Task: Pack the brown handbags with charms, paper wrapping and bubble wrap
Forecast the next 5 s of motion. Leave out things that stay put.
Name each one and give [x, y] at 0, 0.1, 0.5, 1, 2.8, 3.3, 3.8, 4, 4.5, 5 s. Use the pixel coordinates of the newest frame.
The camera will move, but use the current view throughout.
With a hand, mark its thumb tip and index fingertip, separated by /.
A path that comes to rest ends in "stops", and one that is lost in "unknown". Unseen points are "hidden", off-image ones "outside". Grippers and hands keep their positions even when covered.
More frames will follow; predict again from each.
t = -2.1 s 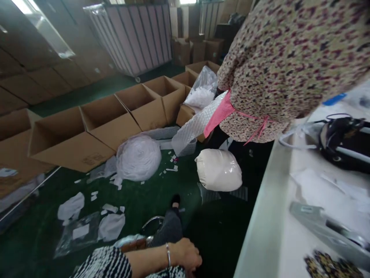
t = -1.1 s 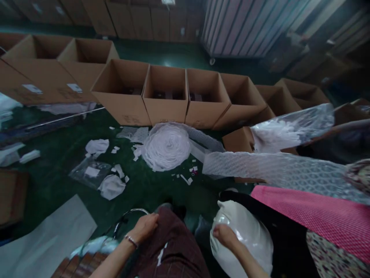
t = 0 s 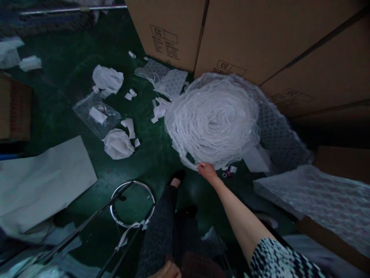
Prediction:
bubble wrap strip: [205, 131] [206, 135] [203, 150] [243, 171] [96, 9] hidden hidden hidden hidden hidden
right hand: [199, 167]/[198, 170] [204, 172]/[204, 176] [247, 192]/[242, 190] [316, 212]/[300, 211] outside unknown

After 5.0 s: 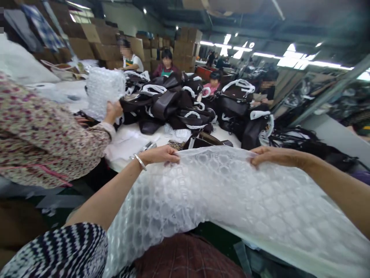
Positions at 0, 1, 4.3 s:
bubble wrap strip: [208, 189] [238, 177] [215, 143]
left hand: [180, 162]/[176, 165] [223, 154]/[218, 156] [200, 140]/[203, 142]
right hand: [249, 160]/[248, 168] [273, 152]/[270, 152] [232, 123]/[232, 128]

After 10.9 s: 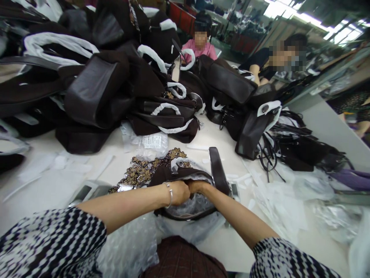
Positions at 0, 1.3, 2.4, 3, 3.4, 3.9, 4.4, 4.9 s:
bubble wrap strip: [192, 205] [190, 195] hidden hidden hidden hidden hidden hidden
brown zippered handbag: [190, 192] [188, 186] [189, 190] [193, 190] [184, 187] [195, 194] [193, 199] [183, 190]
right hand: [182, 186]/[177, 180] [194, 187]/[189, 181] [208, 177]/[202, 173] [226, 176]/[222, 171] [229, 191]/[224, 184] [235, 203]/[229, 201] [234, 203]/[228, 204] [217, 171]/[215, 169]

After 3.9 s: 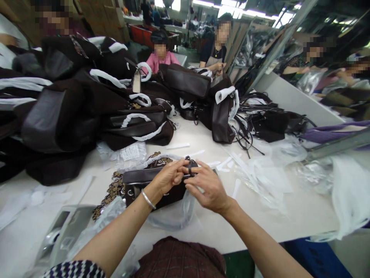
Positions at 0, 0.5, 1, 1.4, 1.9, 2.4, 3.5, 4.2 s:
brown zippered handbag: [156, 184] [152, 188] [153, 186] [153, 187] [160, 182] [152, 187] [150, 184] [163, 172]
left hand: [184, 157]/[190, 163] [183, 160]/[189, 166] [181, 162]/[183, 170] [164, 166]/[167, 174] [130, 176]/[133, 181] [122, 184]/[127, 192] [83, 185]/[78, 201] [109, 189]/[112, 198]
right hand: [191, 181]/[186, 181] [188, 180]/[184, 183] [186, 160]/[188, 160] [188, 162]/[190, 166] [195, 158]/[196, 161] [188, 159]/[194, 169] [200, 164]/[202, 169] [206, 146]/[208, 148]

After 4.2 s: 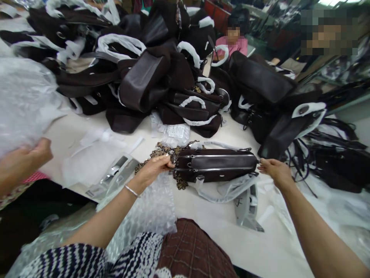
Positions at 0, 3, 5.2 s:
brown zippered handbag: [215, 164] [229, 167] [229, 167]
left hand: [171, 158]/[169, 165] [94, 161]/[93, 172] [198, 205]/[193, 203]

